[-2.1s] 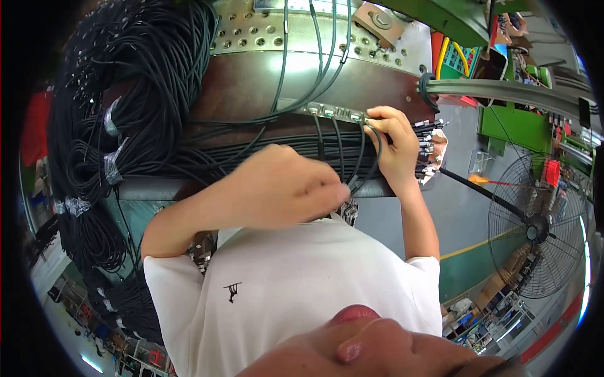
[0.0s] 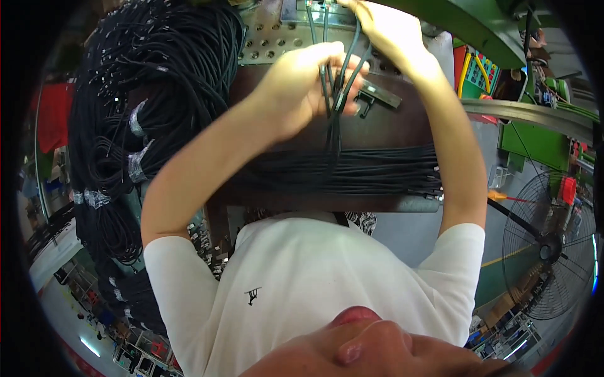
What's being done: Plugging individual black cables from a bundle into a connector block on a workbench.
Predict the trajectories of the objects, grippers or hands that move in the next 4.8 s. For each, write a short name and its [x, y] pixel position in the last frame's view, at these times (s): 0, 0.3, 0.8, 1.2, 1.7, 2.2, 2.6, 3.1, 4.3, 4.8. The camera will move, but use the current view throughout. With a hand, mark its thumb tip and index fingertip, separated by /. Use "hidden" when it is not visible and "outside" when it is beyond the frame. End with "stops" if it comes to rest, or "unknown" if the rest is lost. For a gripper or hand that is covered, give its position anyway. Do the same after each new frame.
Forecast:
metal connector block: [366, 89] [366, 89] [366, 89] [366, 89] [366, 89] [366, 89] [366, 89] [366, 89] [359, 92] [352, 134]
bunch of black cables: [338, 80] [323, 57] [337, 67] [342, 63] [337, 74] stops
bunch of black cables: hidden hidden hidden hidden hidden hidden hidden hidden [422, 207] [366, 162]
left hand: [343, 48]/[361, 73] outside/[365, 15] [303, 13]/[305, 3] [302, 14]/[300, 19] [241, 211]/[241, 204] [241, 191]/[237, 178] [245, 199]/[242, 187] [274, 209]/[284, 165] [423, 215]/[412, 224] [366, 178]/[371, 177]
right hand: [362, 23]/[351, 8] [372, 17]/[363, 2] [361, 23]/[367, 16] [374, 16]/[378, 8] [406, 203]/[420, 190] [398, 193]/[407, 181] [403, 200]/[411, 189] [381, 116]/[398, 100] [380, 94]/[370, 80] [375, 153]/[357, 147]

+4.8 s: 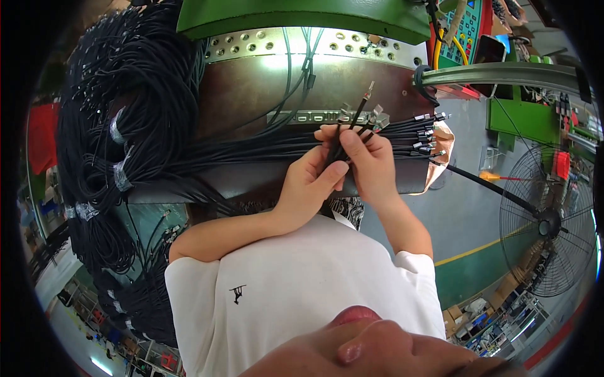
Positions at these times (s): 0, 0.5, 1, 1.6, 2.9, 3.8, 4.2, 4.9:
metal connector block: hidden hidden hidden hidden hidden hidden outside [307, 68]
bunch of black cables: [302, 68] [302, 68] [302, 68] [302, 68] [302, 68] [312, 42] [297, 64] hidden
bunch of black cables: [342, 146] [295, 163] [298, 161] [303, 171] [342, 173] [331, 178] stops
left hand: [340, 160]/[348, 160] [292, 160]/[310, 161] [288, 156]/[311, 164] [295, 168]/[315, 180] [337, 190]/[318, 190] [321, 14]/[342, 29] [306, 32]/[326, 51] [96, 99]/[110, 114]
right hand: [348, 134]/[329, 131] [336, 118]/[332, 111] [318, 120]/[314, 113] [336, 130]/[325, 120] [373, 118]/[368, 113] unknown

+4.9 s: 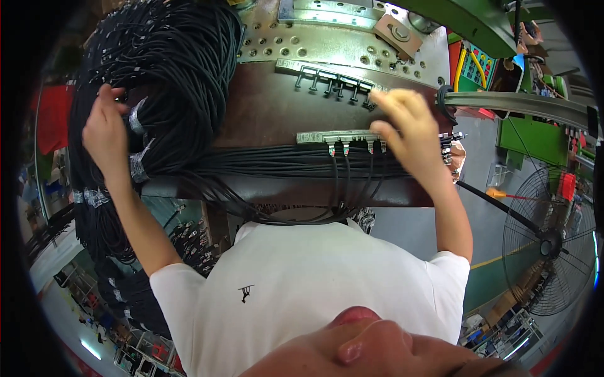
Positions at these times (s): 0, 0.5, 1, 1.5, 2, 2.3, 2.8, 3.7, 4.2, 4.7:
metal connector block: [330, 75] [330, 75] [330, 75] [330, 75] [330, 75] [330, 75] [330, 75] [345, 77] [374, 98] [374, 98]
bunch of black cables: [353, 193] [324, 50] [338, 59] [335, 67] [311, 82] stops
black plastic molding runner: [334, 85] [334, 85] [334, 85] [334, 85] [334, 85] [334, 85] [334, 85] [343, 92] [399, 80] hidden
left hand: [115, 86]/[128, 104] [332, 7]/[354, 25] [316, 4]/outside [298, 18]/[289, 10] [246, 205]/[267, 182] [240, 202]/[240, 194] [243, 188]/[242, 183] [297, 192]/[281, 139] [245, 139]/[247, 128] [414, 173]/[396, 176]
right hand: [373, 125]/[374, 99] [360, 8]/[367, 10] [374, 19]/[362, 4] [374, 21]/[378, 11] [484, 174]/[489, 165] [398, 197]/[407, 187] [399, 192]/[404, 185] [352, 103]/[363, 76] [417, 89]/[423, 86] [450, 191]/[449, 183]

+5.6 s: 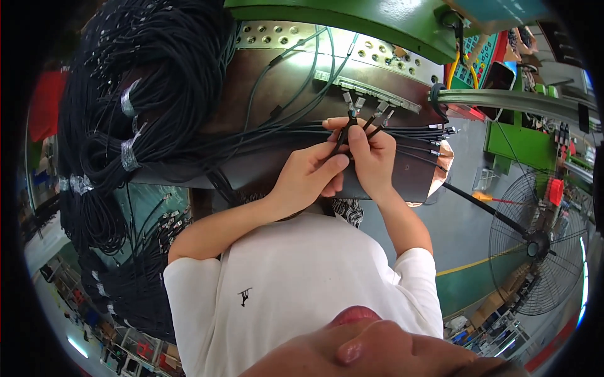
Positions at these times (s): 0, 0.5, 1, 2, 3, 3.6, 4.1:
metal connector block: [368, 90] [368, 90] [351, 114] [340, 104] [352, 118] [349, 109] [351, 114]
bunch of black cables: [347, 137] [322, 127] [325, 140] [335, 151] [350, 170] [363, 165] [364, 173]
left hand: [343, 158]/[350, 159] [324, 135]/[338, 137] [328, 141]/[344, 152] [336, 163]/[350, 170] [344, 168]/[351, 177] [376, 169]/[373, 194] [296, 64]/[302, 65]
right hand: [349, 127]/[332, 120] [345, 133]/[339, 110] [355, 119]/[357, 103] [353, 115]/[347, 101] [386, 119]/[389, 114] [379, 128]/[379, 119] [388, 126]/[390, 120]

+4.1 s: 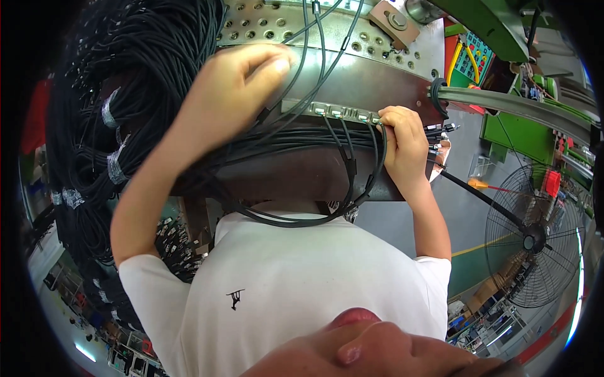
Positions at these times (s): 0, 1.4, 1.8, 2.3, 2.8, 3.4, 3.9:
metal connector block: [343, 112] [342, 111] [343, 118] [332, 97] hidden hidden hidden
bunch of black cables: [359, 174] [358, 174] [349, 180] [345, 165] [309, 31] [340, 37] [334, 41]
black plastic molding runner: hidden [321, 56] [330, 69] stops
left hand: [280, 63]/[287, 62] [71, 80]/[79, 93] [294, 128]/[292, 103] [323, 103]/[334, 91] outside outside outside
right hand: [383, 124]/[386, 119] [338, 65]/[348, 45] [378, 137]/[385, 145] [358, 106]/[357, 86] outside [355, 4]/outside [358, 5]/[363, 3]

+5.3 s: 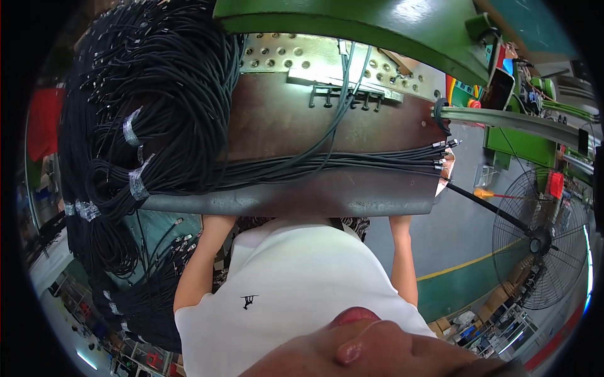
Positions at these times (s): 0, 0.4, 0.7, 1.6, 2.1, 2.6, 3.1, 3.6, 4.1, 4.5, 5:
metal connector block: [345, 85] [345, 85] [347, 85] [351, 88] [351, 88] [345, 89] [356, 129] [356, 129] [358, 126] [359, 127] [367, 125]
bunch of black cables: hidden hidden hidden [444, 157] [356, 169] [331, 168] [326, 177] [334, 170] [348, 175] [351, 174] [362, 177]
left hand: [234, 200]/[232, 197] [284, 237]/[288, 221] [365, 195]/[377, 157] [441, 175]/[429, 183] [355, 180]/[359, 184] [334, 166]/[352, 171] [328, 161]/[347, 168] [331, 160]/[345, 176] [351, 169]/[364, 186] [357, 167]/[366, 188] [358, 169]/[366, 153]
right hand: [392, 198]/[393, 193] [385, 230]/[385, 218] [374, 104]/[379, 88] [436, 193]/[431, 179] [386, 151]/[375, 160] [359, 101]/[365, 88] [361, 129]/[360, 124] [356, 134]/[353, 127] [367, 142]/[365, 136] [369, 130]/[367, 125] [389, 141]/[392, 133]

